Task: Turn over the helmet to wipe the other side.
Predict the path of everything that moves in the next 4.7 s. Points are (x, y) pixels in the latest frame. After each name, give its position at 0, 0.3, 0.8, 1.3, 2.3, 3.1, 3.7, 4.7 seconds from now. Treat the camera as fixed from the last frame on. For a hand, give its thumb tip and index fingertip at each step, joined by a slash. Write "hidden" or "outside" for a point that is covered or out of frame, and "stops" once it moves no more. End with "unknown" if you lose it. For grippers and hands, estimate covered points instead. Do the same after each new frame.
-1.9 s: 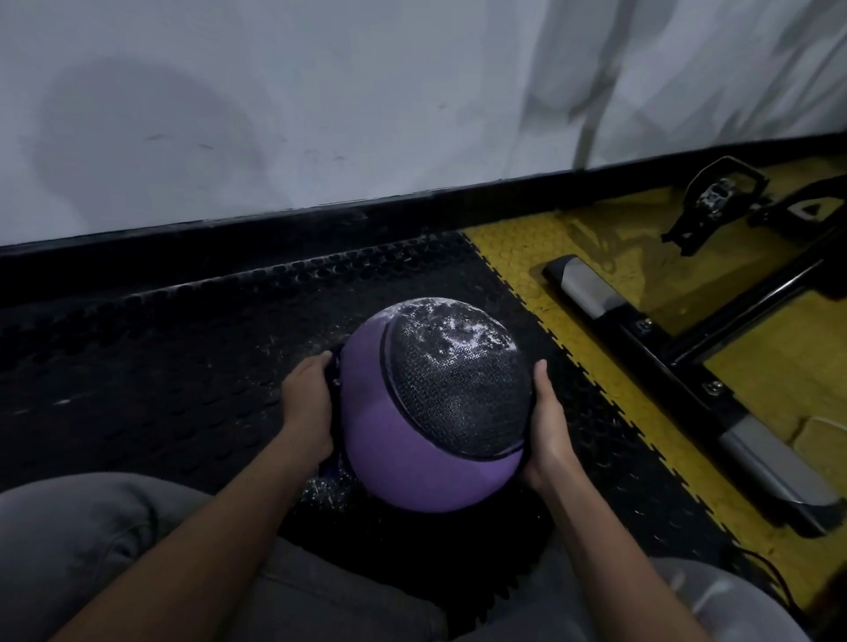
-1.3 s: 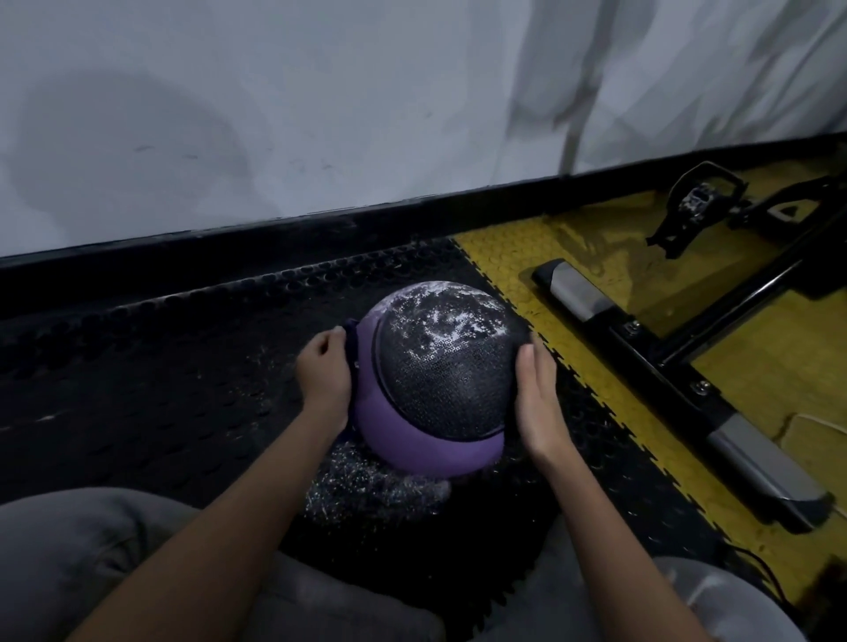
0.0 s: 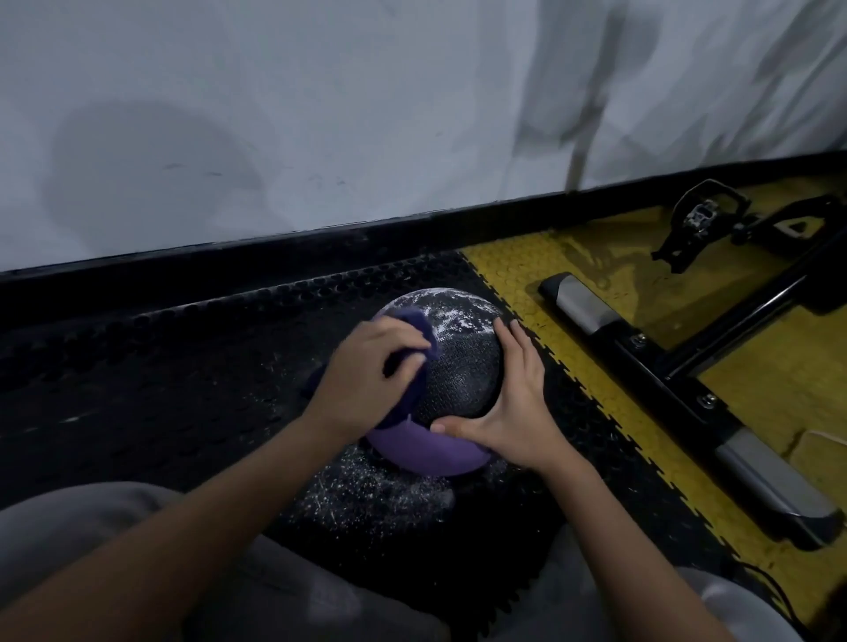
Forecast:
purple and black helmet-like ball: (439, 381) (434, 383) (433, 381) (431, 385) (422, 384) (424, 383) (427, 382) (415, 389)
dark blue cloth: (406, 373) (387, 357) (396, 369) (411, 382) (388, 367) (390, 368) (407, 379) (395, 379)
left hand: (423, 353)/(429, 345) (396, 321)/(401, 312) (410, 333)/(414, 329) (432, 365)/(436, 357) (397, 329)/(405, 323) (399, 328)/(402, 324) (425, 343)/(429, 338) (413, 345)/(420, 337)
right hand: (430, 427)/(491, 314) (429, 439)/(493, 322) (435, 427)/(492, 317) (428, 436)/(487, 323) (418, 438)/(476, 323) (423, 431)/(481, 319) (422, 432)/(478, 321) (429, 421)/(485, 318)

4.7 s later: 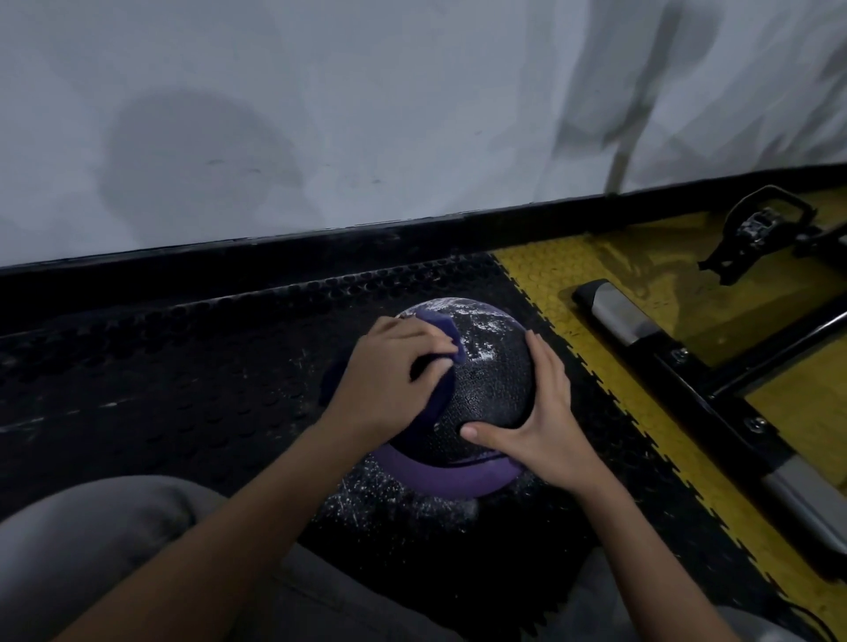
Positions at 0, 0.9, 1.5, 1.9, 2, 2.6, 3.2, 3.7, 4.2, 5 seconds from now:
dark blue cloth: (426, 385) (435, 388) (403, 363) (412, 358) (421, 368) (433, 386) (433, 380) (455, 387) (438, 385) (431, 389)
left hand: (446, 351)/(454, 343) (453, 353)/(461, 345) (409, 312)/(415, 304) (419, 310)/(425, 302) (437, 325)/(442, 321) (453, 342)/(460, 335) (465, 344)/(472, 340) (480, 355)/(490, 351) (463, 346)/(469, 338) (454, 339)/(457, 333)
right hand: (460, 432)/(522, 326) (457, 431)/(521, 329) (451, 433)/(513, 327) (447, 430)/(512, 325) (447, 431)/(511, 326) (441, 437)/(513, 330) (445, 432)/(510, 329) (438, 439)/(506, 331) (437, 438)/(507, 331) (446, 438)/(511, 333)

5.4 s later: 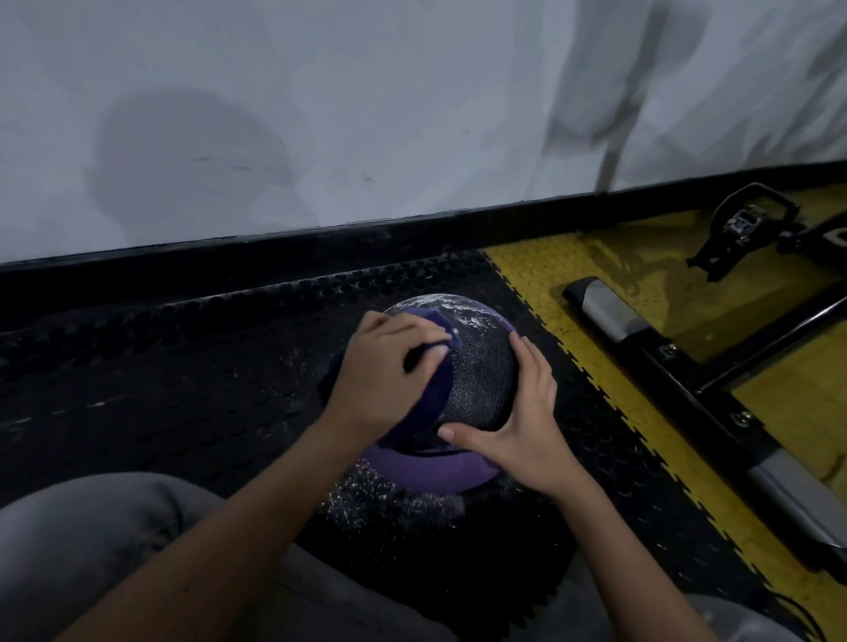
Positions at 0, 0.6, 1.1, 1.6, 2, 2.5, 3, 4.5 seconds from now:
dark blue cloth: (423, 388) (377, 379) (395, 383) (367, 394) (367, 396) (431, 385) (478, 403) (489, 366)
left hand: (442, 342)/(447, 335) (381, 313)/(385, 304) (400, 324)/(406, 313) (363, 329)/(366, 324) (367, 323)/(371, 326) (432, 349)/(430, 313) (472, 392)/(470, 322) (447, 367)/(418, 322)
right hand: (439, 433)/(502, 331) (441, 429)/(501, 327) (436, 432)/(500, 327) (453, 429)/(511, 328) (453, 424)/(509, 325) (504, 375)/(502, 325) (482, 397)/(492, 366) (504, 362)/(491, 341)

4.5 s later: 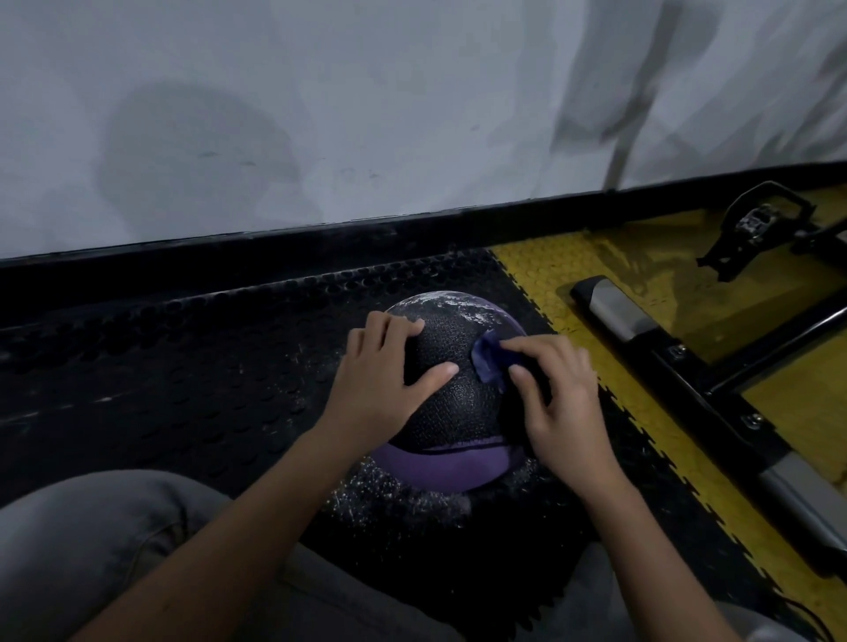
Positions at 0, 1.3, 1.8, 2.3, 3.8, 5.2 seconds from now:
purple and black helmet-like ball: (442, 392) (455, 421) (460, 421) (458, 421) (466, 419) (468, 419)
dark blue cloth: (498, 365) (552, 396) (527, 403) (519, 400) (549, 385) (547, 380)
left hand: (455, 365)/(426, 320) (505, 440)/(463, 371) (504, 438)/(466, 365) (502, 441)/(465, 364) (517, 439)/(479, 362) (490, 438)/(470, 362)
right hand: (513, 361)/(500, 339) (555, 381)/(544, 369) (533, 397)/(523, 385) (522, 390)/(516, 382) (550, 361)/(546, 356) (550, 358)/(545, 356)

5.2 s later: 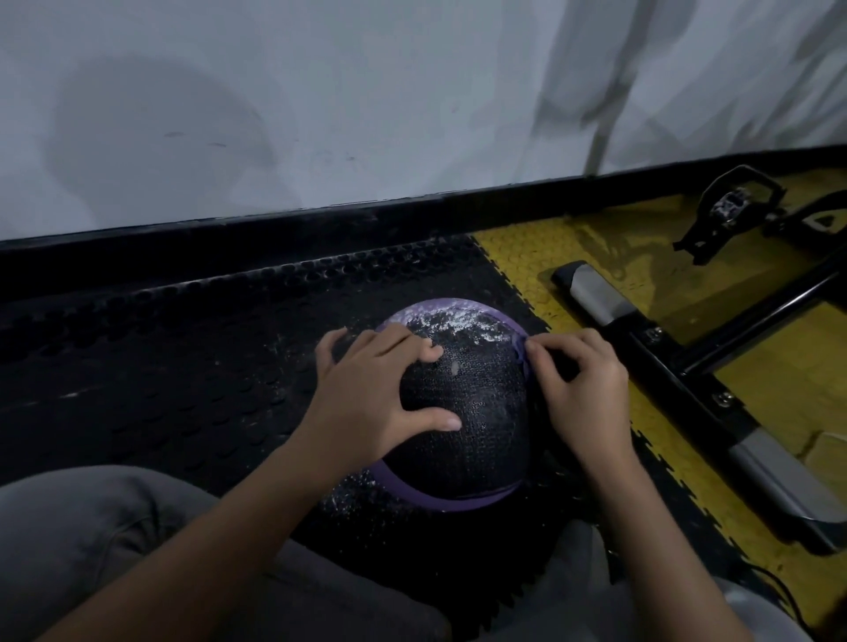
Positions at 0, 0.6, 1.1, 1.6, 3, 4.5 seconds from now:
dark blue cloth: (527, 364) (493, 374) (525, 364) (531, 378) (524, 359) (521, 356)
left hand: (470, 422)/(450, 347) (473, 422)/(447, 350) (452, 396)/(450, 338) (484, 406)/(438, 334) (482, 416)/(443, 336) (481, 416)/(445, 334)
right hand: (530, 341)/(525, 340) (483, 364)/(479, 362) (527, 335)/(521, 335) (535, 354)/(529, 360) (513, 328)/(510, 334) (519, 332)/(518, 333)

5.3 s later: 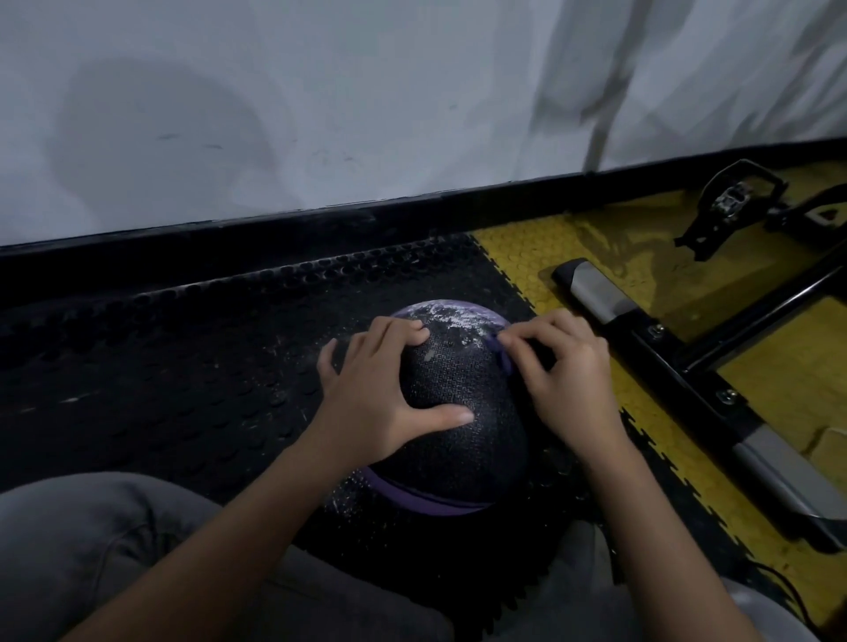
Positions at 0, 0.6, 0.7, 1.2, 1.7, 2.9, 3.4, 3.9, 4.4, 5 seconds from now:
dark blue cloth: (507, 359) (529, 358) (503, 361) (483, 362) (492, 389) (512, 353) (485, 357) (484, 384) (476, 377) (526, 375)
left hand: (482, 421)/(440, 334) (488, 424)/(444, 336) (481, 421)/(438, 339) (477, 429)/(446, 341) (487, 447)/(457, 359) (493, 424)/(450, 336) (484, 410)/(444, 336) (485, 417)/(443, 340) stops
right hand: (501, 334)/(496, 337) (524, 329)/(522, 332) (495, 339)/(491, 346) (482, 347)/(478, 352) (466, 366)/(462, 368) (510, 330)/(509, 338) (482, 339)/(474, 350) (452, 361)/(446, 364) (445, 357)/(444, 356) (509, 317)/(505, 323)

